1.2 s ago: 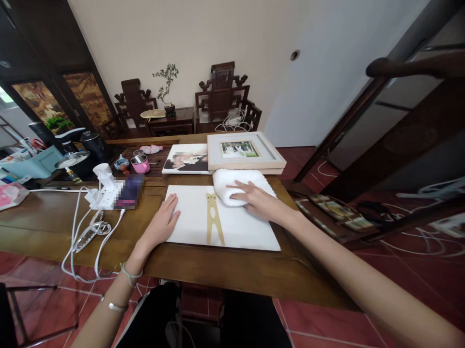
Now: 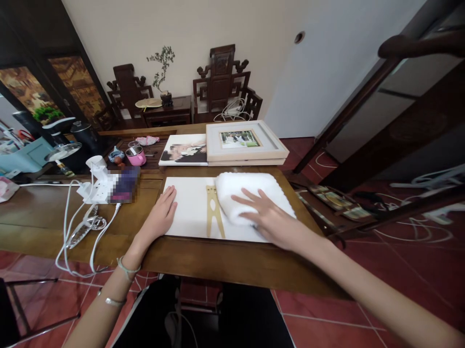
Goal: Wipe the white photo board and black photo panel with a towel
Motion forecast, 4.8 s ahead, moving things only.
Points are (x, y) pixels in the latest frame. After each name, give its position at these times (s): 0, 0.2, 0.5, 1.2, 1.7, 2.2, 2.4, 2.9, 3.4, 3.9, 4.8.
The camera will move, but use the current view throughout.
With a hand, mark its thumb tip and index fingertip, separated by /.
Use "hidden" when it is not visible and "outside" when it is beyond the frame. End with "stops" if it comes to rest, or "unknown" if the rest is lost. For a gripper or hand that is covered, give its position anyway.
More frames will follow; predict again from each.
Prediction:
folded white towel: (251, 196) (270, 239) (251, 201) (235, 231) (221, 193) (219, 201) (213, 182) (215, 227) (207, 202) (213, 192) (202, 182)
right hand: (264, 221)/(236, 220) (280, 268)/(259, 275) (262, 226)/(231, 222) (233, 261)/(212, 261) (223, 218)/(201, 213) (218, 225)/(197, 221) (212, 199)/(193, 196) (201, 256)/(193, 255) (192, 224)/(186, 222) (206, 216)/(191, 210) (193, 196)/(177, 192)

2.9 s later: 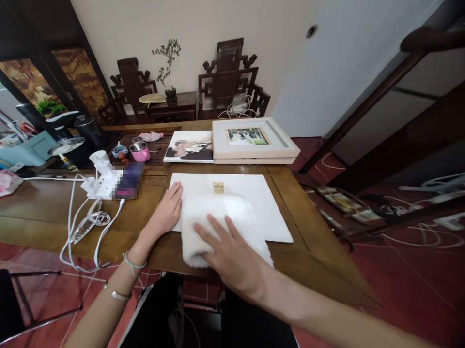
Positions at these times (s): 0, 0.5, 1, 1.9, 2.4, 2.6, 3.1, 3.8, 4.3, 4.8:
folded white towel: (222, 226) (213, 200) (219, 190) (209, 180) (235, 173) (261, 188) (257, 181) (278, 235) (257, 181) (282, 237)
right hand: (207, 255)/(198, 254) (198, 222)/(191, 220) (212, 214)/(196, 208) (199, 193)/(183, 189) (234, 185)/(213, 184) (272, 213)/(243, 210) (269, 201)/(240, 199) (294, 266)/(267, 272) (267, 202)/(240, 199) (296, 270)/(265, 273)

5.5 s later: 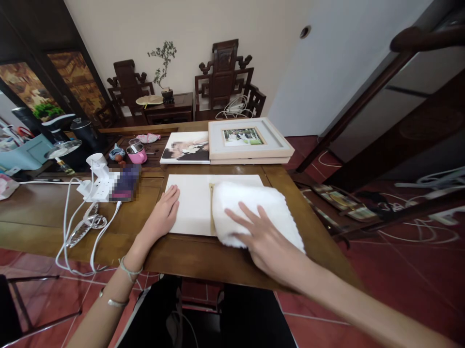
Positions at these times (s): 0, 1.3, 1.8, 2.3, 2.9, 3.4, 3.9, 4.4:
folded white towel: (254, 213) (231, 229) (219, 181) (222, 215) (216, 220) (214, 183) (219, 216) (190, 175)
right hand: (258, 244)/(230, 238) (229, 258)/(210, 259) (220, 200)/(199, 196) (214, 244)/(198, 240) (195, 247)/(192, 245) (199, 201)/(188, 198) (218, 245)/(198, 242) (185, 187)/(173, 192)

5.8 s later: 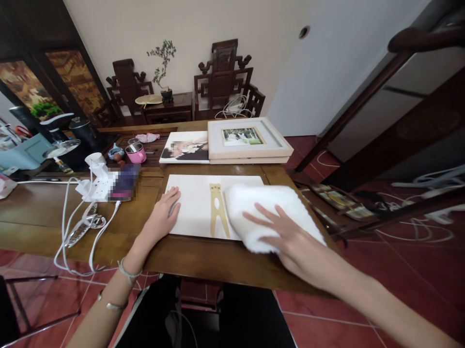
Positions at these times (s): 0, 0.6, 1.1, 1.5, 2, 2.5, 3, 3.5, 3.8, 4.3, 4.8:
folded white towel: (270, 216) (250, 178) (279, 242) (243, 183) (238, 227) (226, 182) (235, 221) (218, 179) (221, 203) (215, 190) (215, 211)
right hand: (280, 245)/(256, 248) (258, 198)/(232, 194) (284, 276)/(261, 281) (247, 204)/(220, 197) (240, 259)/(214, 257) (231, 201)/(206, 197) (240, 251)/(213, 249) (219, 199)/(197, 192) (217, 231)/(197, 225) (212, 212)/(191, 206) (200, 238)/(192, 234)

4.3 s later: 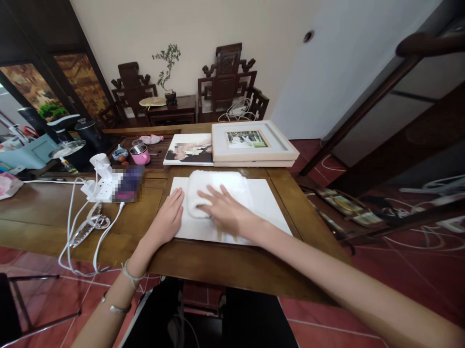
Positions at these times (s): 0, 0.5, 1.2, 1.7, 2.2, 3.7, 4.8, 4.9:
folded white towel: (219, 192) (220, 214) (210, 189) (227, 207) (191, 177) (276, 226) (268, 253) (266, 250)
left hand: (183, 207)/(187, 193) (182, 206)/(187, 192) (174, 195)/(176, 182) (185, 205)/(186, 195) (185, 206)/(191, 197) (183, 206)/(187, 193) stops
right hand: (217, 215)/(195, 208) (204, 241)/(195, 236) (197, 209)/(187, 205) (232, 235)/(208, 230) (185, 189)/(174, 193) (289, 257)/(263, 261) (281, 282)/(254, 293) (283, 281)/(252, 289)

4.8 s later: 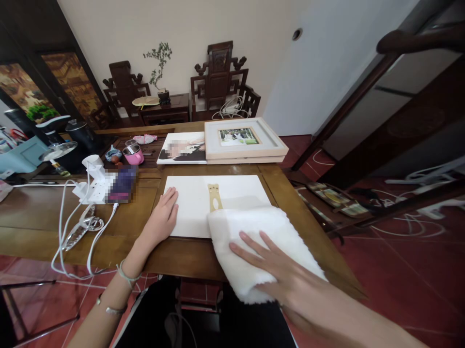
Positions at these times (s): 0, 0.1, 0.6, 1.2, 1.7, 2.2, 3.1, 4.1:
folded white towel: (260, 247) (258, 245) (232, 182) (233, 199) (219, 196) (213, 188) (212, 205) (196, 175)
right hand: (272, 275)/(247, 286) (274, 273)/(246, 283) (232, 202)/(208, 197) (239, 225)/(210, 220) (216, 227)/(193, 220) (209, 211)/(190, 204) (205, 228)/(188, 220) (192, 189)/(175, 190)

